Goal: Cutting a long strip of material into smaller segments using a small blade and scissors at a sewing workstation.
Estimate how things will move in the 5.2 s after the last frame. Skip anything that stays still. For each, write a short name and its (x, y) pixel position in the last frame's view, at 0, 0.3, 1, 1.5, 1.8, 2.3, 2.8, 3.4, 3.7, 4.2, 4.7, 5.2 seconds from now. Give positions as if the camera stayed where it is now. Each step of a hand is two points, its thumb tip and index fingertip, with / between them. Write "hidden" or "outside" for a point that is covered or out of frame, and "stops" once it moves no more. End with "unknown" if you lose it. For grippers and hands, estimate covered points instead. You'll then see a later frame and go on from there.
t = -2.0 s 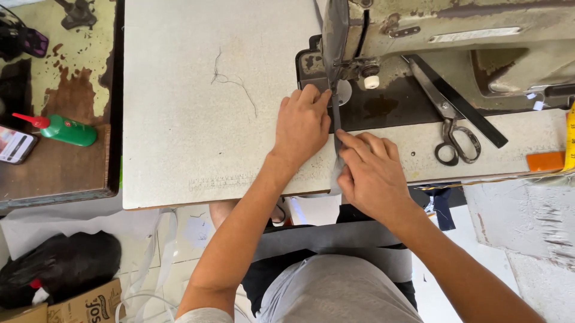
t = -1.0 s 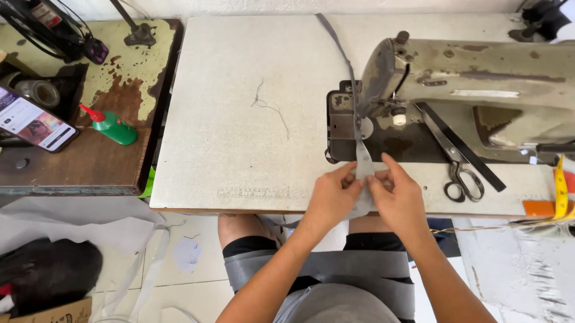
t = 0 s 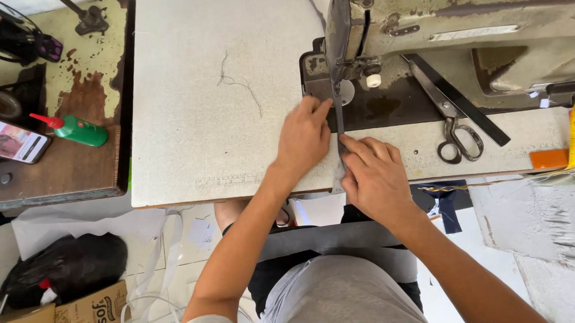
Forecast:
long gray fabric strip: (341, 139) (341, 129) (343, 148) (343, 147) (342, 140) (341, 133) (337, 143) (340, 157) (341, 142) (340, 138) (338, 147) (344, 154)
left hand: (321, 122)/(329, 103) (324, 112)/(334, 92) (340, 153)/(338, 142) (337, 160)/(338, 141) (339, 168)/(346, 148) (323, 114)/(333, 94) (325, 117)/(333, 96) (334, 165)/(330, 144) (338, 169)/(345, 150) (324, 116)/(332, 97) (325, 116)/(333, 96) (340, 157)/(331, 137)
right hand: (350, 168)/(346, 162) (350, 153)/(348, 147) (350, 154)/(366, 120) (350, 185)/(347, 150) (351, 175)/(346, 163) (350, 160)/(346, 150) (343, 134)/(342, 123) (349, 174)/(347, 150) (351, 179)/(342, 157) (351, 164)/(347, 157) (344, 136)/(344, 128) (353, 161)/(361, 138)

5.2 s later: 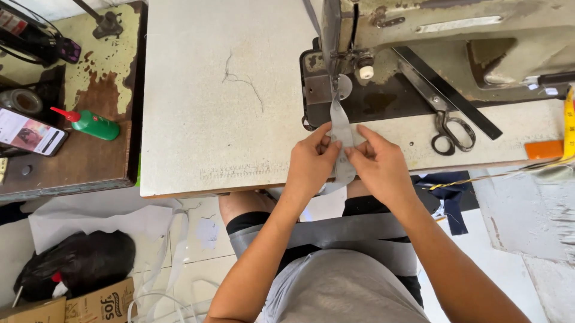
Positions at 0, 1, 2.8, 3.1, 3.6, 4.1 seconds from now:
long gray fabric strip: (342, 144) (340, 126) (320, 126) (307, 141) (296, 143) (275, 162)
left hand: (338, 146)/(330, 128) (323, 106)/(332, 88) (317, 124)/(313, 132) (302, 152)/(298, 161) (289, 156)/(289, 166) (269, 172)/(275, 182)
right hand: (350, 149)/(358, 128) (348, 154)/(345, 146) (488, 72)/(495, 69) (324, 132)/(320, 118) (317, 122)/(332, 127) (286, 153)/(293, 153)

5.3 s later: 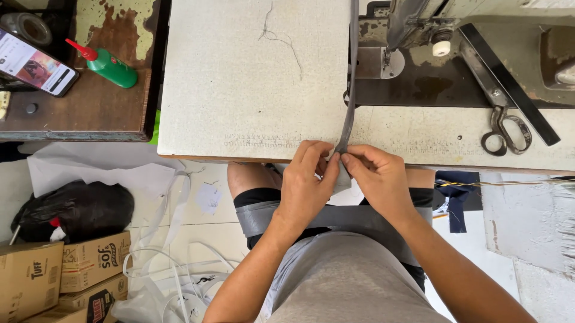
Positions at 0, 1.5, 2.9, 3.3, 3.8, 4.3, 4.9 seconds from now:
long gray fabric strip: (342, 148) (334, 159) (331, 164) (330, 165) (332, 166) (333, 167) (359, 131)
large metal tailor's scissors: (497, 95) (400, 195) (368, 218) (374, 208) (380, 204) (391, 194) (563, 140)
left hand: (336, 155)/(334, 149) (327, 167)/(339, 166) (323, 173)/(331, 174) (324, 174)/(331, 175) (325, 177)/(332, 179) (328, 178)/(335, 181) (361, 124)/(362, 114)
right hand: (345, 156)/(339, 152) (378, 172)/(379, 188) (341, 186)/(340, 195) (342, 189)/(344, 195) (349, 189)/(354, 192) (351, 181)/(357, 178) (531, 114)/(541, 89)

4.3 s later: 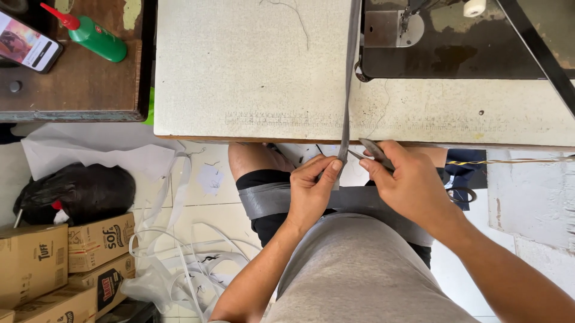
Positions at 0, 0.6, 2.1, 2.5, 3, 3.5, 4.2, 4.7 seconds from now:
long gray fabric strip: (344, 148) (373, 108) (397, 88) (396, 88) (400, 103) (403, 99) (404, 85) (403, 78)
large metal tailor's scissors: (406, 176) outside outside stops
left hand: (339, 160)/(346, 163) (376, 100)/(378, 89) (410, 48)/outside (410, 44)/outside (393, 108)/(388, 99) (395, 113)/(401, 98) (384, 54)/(402, 34) (388, 51)/(405, 31)
right hand: (363, 162)/(369, 160) (564, 88)/outside (431, 26)/(456, 40) (431, 23)/(455, 37) (404, 110)/(420, 80) (402, 130)/(399, 105) (408, 118)/(406, 113) (406, 98)/(409, 90)

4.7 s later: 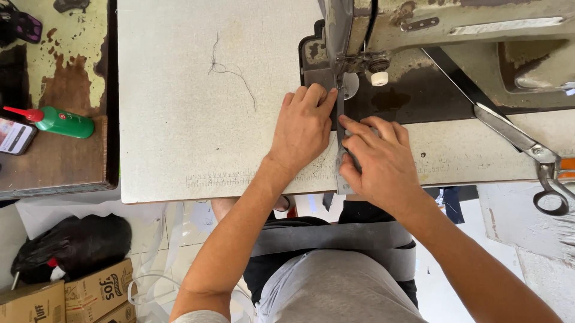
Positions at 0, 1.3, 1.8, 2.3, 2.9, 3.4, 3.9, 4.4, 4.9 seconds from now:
long gray fabric strip: (341, 135) (345, 164) (341, 138) (341, 141) (342, 133) (343, 123) (344, 123) (342, 133) (328, 143)
left hand: (324, 111)/(337, 92) (322, 151)/(318, 129) (337, 158)/(341, 142) (334, 124)/(340, 109) (327, 53)/(319, 35) (324, 46)/(329, 45) (322, 43)/(328, 38) (324, 11)/(320, 10) (324, 158)/(321, 136)
right hand: (346, 154)/(347, 146) (353, 172)/(351, 146) (349, 175)/(343, 150) (347, 170)/(345, 159) (352, 159)/(351, 152) (355, 154)/(354, 148) (353, 145)/(353, 138) (345, 130)/(345, 112) (337, 156)/(342, 138)

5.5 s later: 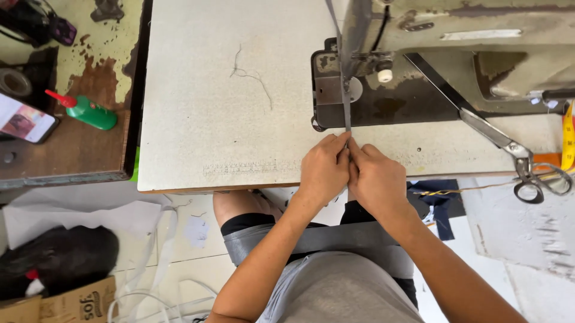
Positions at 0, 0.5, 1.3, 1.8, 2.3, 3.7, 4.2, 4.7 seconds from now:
long gray fabric strip: (348, 130) (353, 125) (350, 120) (348, 134) (351, 144) (349, 117) (348, 132) (350, 143)
left hand: (345, 151)/(349, 134) (334, 89)/(331, 85) (323, 42)/(332, 41) (343, 120)/(341, 116) (347, 150)/(346, 135) (324, 43)/(334, 44) (337, 93)/(337, 93) (347, 151)/(346, 135)
right hand: (353, 161)/(347, 140) (358, 157)/(356, 149) (360, 128)/(358, 121) (356, 134)/(358, 130) (357, 162)/(354, 140) (357, 131)/(358, 122) (356, 129)/(361, 126) (358, 165)/(354, 144)

